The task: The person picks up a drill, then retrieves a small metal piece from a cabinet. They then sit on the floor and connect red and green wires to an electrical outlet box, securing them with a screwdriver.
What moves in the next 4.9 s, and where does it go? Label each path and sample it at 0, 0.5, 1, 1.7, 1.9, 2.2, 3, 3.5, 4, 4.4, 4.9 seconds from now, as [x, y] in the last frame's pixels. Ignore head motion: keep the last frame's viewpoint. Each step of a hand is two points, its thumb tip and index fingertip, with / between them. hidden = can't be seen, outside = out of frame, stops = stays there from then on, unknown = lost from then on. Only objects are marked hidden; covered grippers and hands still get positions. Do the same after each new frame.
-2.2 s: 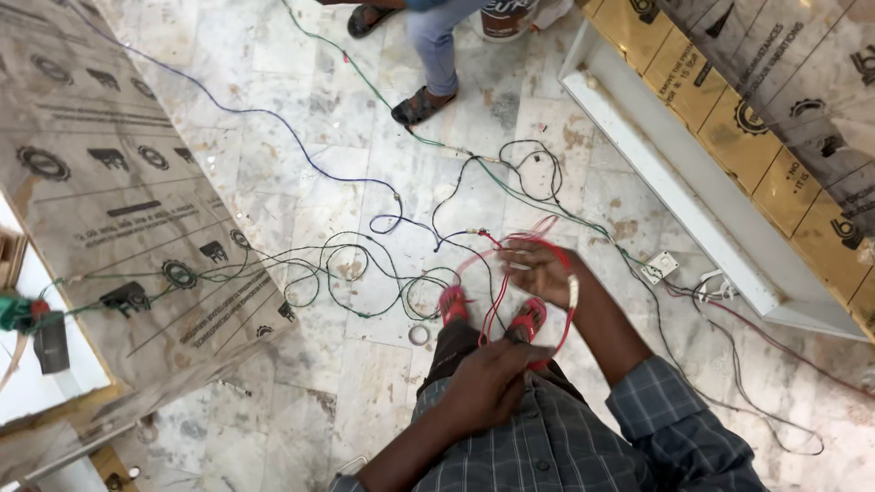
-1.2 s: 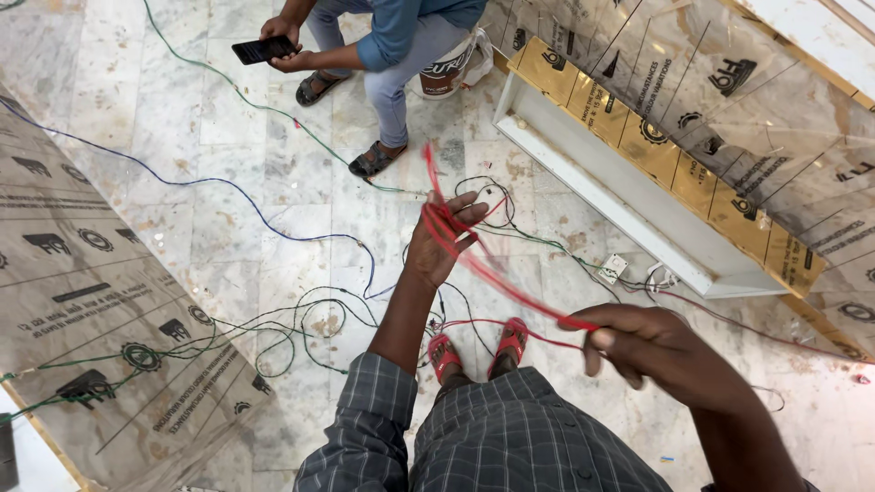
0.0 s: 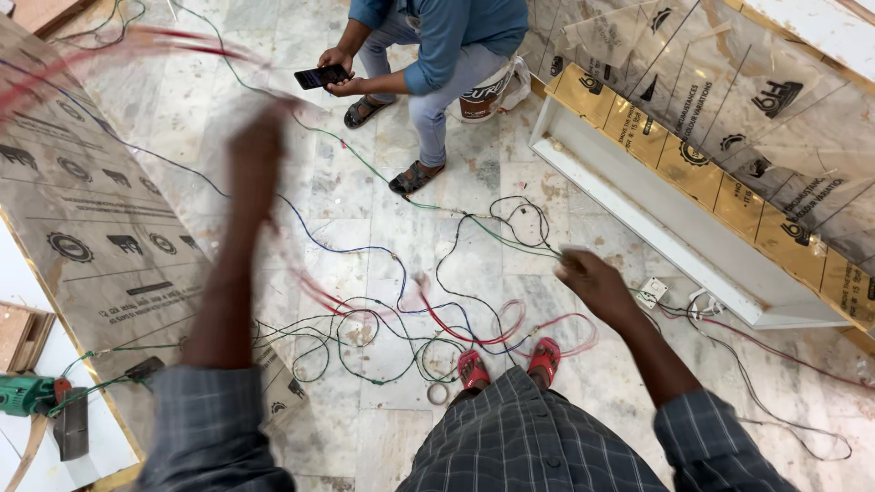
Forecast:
red twin electrical wire: [444, 325] [585, 299] [548, 309] [689, 353] [695, 309] [673, 262] [604, 290] [595, 294] [611, 297] [602, 298] [617, 308]
left hand: [289, 137]/[302, 135] [486, 309]/[479, 306] [367, 143]/[353, 96] [785, 423]/[763, 421] [797, 427]/[788, 411] [743, 342]/[743, 347] [666, 314]/[664, 317] [642, 334]/[636, 330] [661, 340]/[657, 337] [672, 374]/[665, 372] [671, 321]/[668, 319]
right hand: [561, 274]/[568, 255] [749, 244]/[727, 249] [726, 276]/[701, 280] [837, 388]/[805, 379] [823, 376]/[803, 364] [759, 344]/[750, 350] [670, 318]/[671, 321] [636, 314]/[636, 315] [642, 317]/[640, 317] [658, 323]/[655, 323] [665, 318]/[662, 320]

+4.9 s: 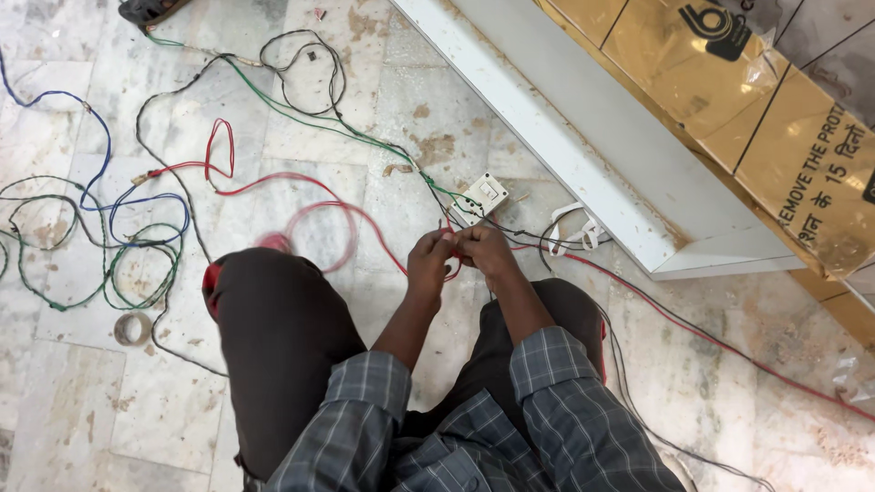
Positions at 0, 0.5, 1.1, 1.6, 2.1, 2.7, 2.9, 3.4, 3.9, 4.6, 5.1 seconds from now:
red twin electrical wire: [342, 204] [391, 186] [394, 196] [396, 200] [386, 174] [388, 169] [390, 178] stops
thin black wire: [604, 317] [604, 317] [605, 313] [532, 238] hidden hidden hidden hidden [592, 294] stops
left hand: [446, 239]/[451, 237] [436, 235]/[441, 243] [474, 247]/[470, 250] [474, 255]/[474, 261] [479, 202]/[494, 211] [503, 198]/[507, 194] [505, 195]/[512, 193] [490, 199]/[496, 207] [473, 193]/[481, 203] [474, 191]/[481, 189] [477, 194]/[483, 202]
right hand: [453, 238]/[455, 242] [489, 240]/[488, 237] [507, 227]/[507, 220] [506, 222]/[511, 223] [503, 199]/[501, 203] [514, 195]/[512, 195] [510, 199]/[511, 202] [498, 216]/[500, 205] [486, 207]/[488, 200] [490, 211]/[489, 211] [492, 212]/[492, 216]

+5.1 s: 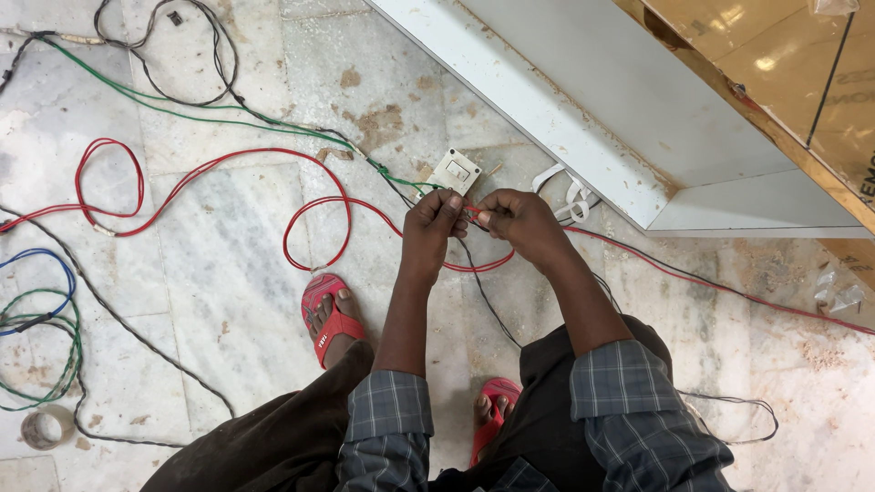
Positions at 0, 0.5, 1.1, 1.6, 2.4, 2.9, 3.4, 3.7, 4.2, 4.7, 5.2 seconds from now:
red twin electrical wire: [346, 198] [347, 198] [346, 202] [355, 200] [364, 202] [363, 202] [349, 190] [342, 194] [339, 195] [326, 195] [319, 195]
thin black wire: [603, 283] [603, 283] [603, 283] [603, 283] [603, 283] [603, 283] [603, 283] [577, 270] [534, 250] [491, 229] [523, 246]
left hand: [457, 197]/[465, 203] [455, 194]/[465, 192] [450, 198]/[450, 195] [439, 193]/[458, 202] [457, 188]/[460, 197] [453, 196]/[453, 197] [450, 200]/[457, 198] [497, 221]/[497, 222] [465, 219]/[470, 222] [481, 227]/[473, 217] [509, 152]/[512, 129]
right hand: [480, 216]/[479, 219] [483, 209]/[477, 210] [473, 206]/[466, 217] [472, 203]/[467, 215] [475, 205]/[467, 214] [472, 201]/[466, 219] [481, 193]/[475, 196] [489, 205]/[496, 204] [468, 209]/[474, 207] [490, 179]/[494, 182] [499, 181]/[498, 182]

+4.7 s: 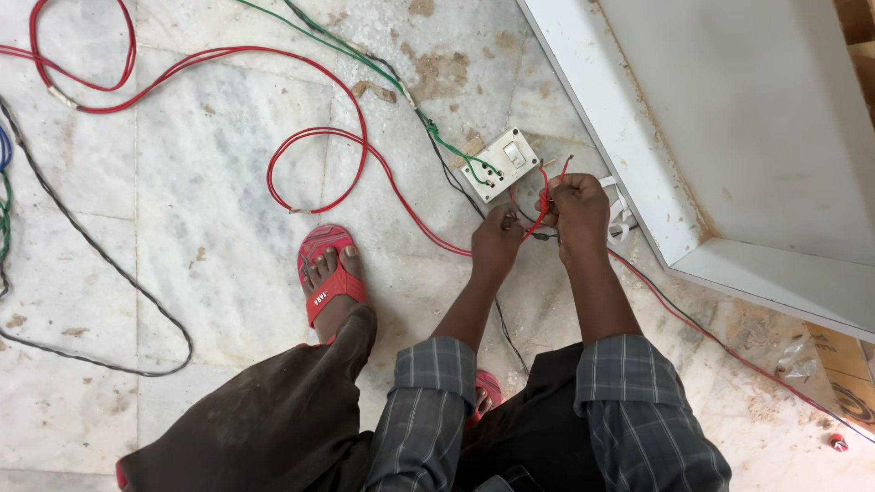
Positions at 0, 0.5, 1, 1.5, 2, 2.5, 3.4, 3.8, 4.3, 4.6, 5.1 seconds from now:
red twin electrical wire: [365, 142] [382, 153] [374, 140] [367, 148] [360, 151] stops
thin black wire: [539, 234] [596, 276] [596, 262] [596, 262] [579, 275] [523, 215] [546, 207] [594, 285] stops
left hand: [519, 223]/[511, 210] [587, 158]/[592, 132] [540, 196]/[547, 207] [505, 215]/[513, 213] [476, 213]/[483, 216] [472, 204]/[483, 201] [482, 214]/[489, 214] [501, 208]/[503, 212] [501, 205]/[503, 203] [503, 204]/[506, 204] [500, 196]/[506, 199]
right hand: [554, 180]/[556, 184] [594, 200]/[589, 198] [584, 195]/[584, 203] [512, 209]/[520, 209] [510, 224]/[511, 221] [549, 192]/[560, 191] [580, 178]/[589, 169] [505, 200]/[506, 207] [509, 193]/[509, 193] [512, 190]/[511, 191] [513, 186]/[511, 191]

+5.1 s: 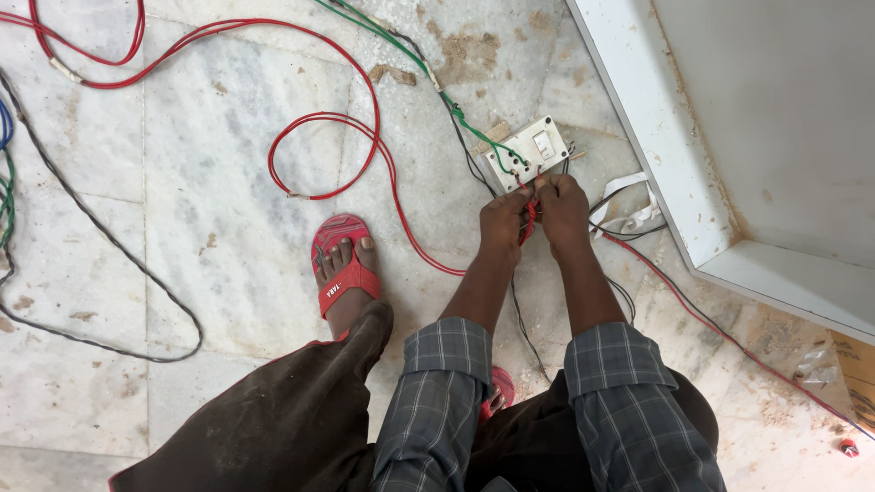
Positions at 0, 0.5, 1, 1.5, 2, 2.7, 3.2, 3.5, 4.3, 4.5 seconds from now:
left hand: [526, 191]/[531, 193] [519, 186]/[522, 192] [519, 192]/[524, 194] [519, 192]/[504, 194] [523, 191]/[505, 196] [525, 191]/[512, 203] [526, 187]/[517, 198] [527, 186]/[524, 194] [499, 195]/[491, 191] [490, 190]/[475, 157]

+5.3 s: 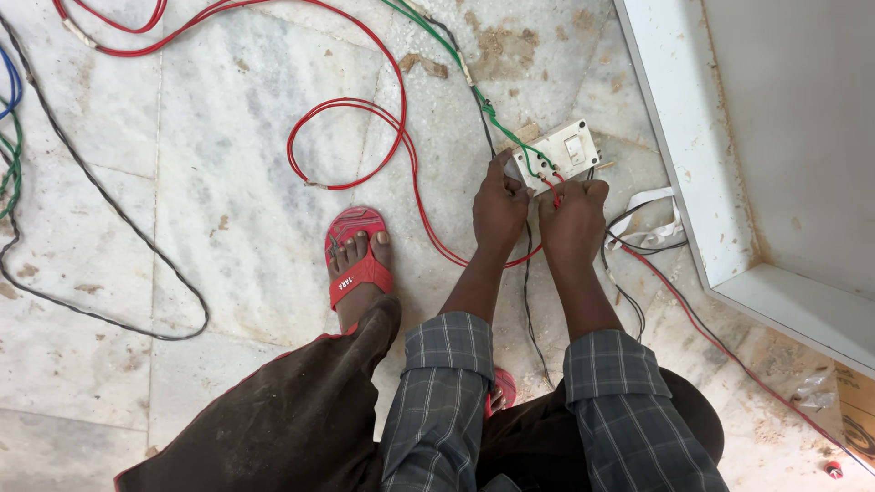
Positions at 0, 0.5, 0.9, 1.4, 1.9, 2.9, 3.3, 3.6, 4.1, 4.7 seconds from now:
red twin electrical wire: [402, 128] [402, 130] [401, 127] [400, 127] [399, 130] [419, 129] stops
left hand: [531, 192]/[508, 153] [530, 193]/[507, 152] [525, 191]/[509, 152] [529, 192]/[508, 152] [526, 190]/[504, 177] [598, 194]/[597, 182] [588, 187]/[587, 177] [570, 177]/[585, 176] [577, 185]/[590, 187] [578, 188]/[590, 187]
right hand: [546, 199]/[557, 195] [550, 185]/[558, 185] [550, 183]/[558, 180] [548, 187]/[559, 182] [558, 191]/[569, 181] [610, 202]/[629, 209] [603, 199]/[614, 197] [602, 198]/[598, 197] stops

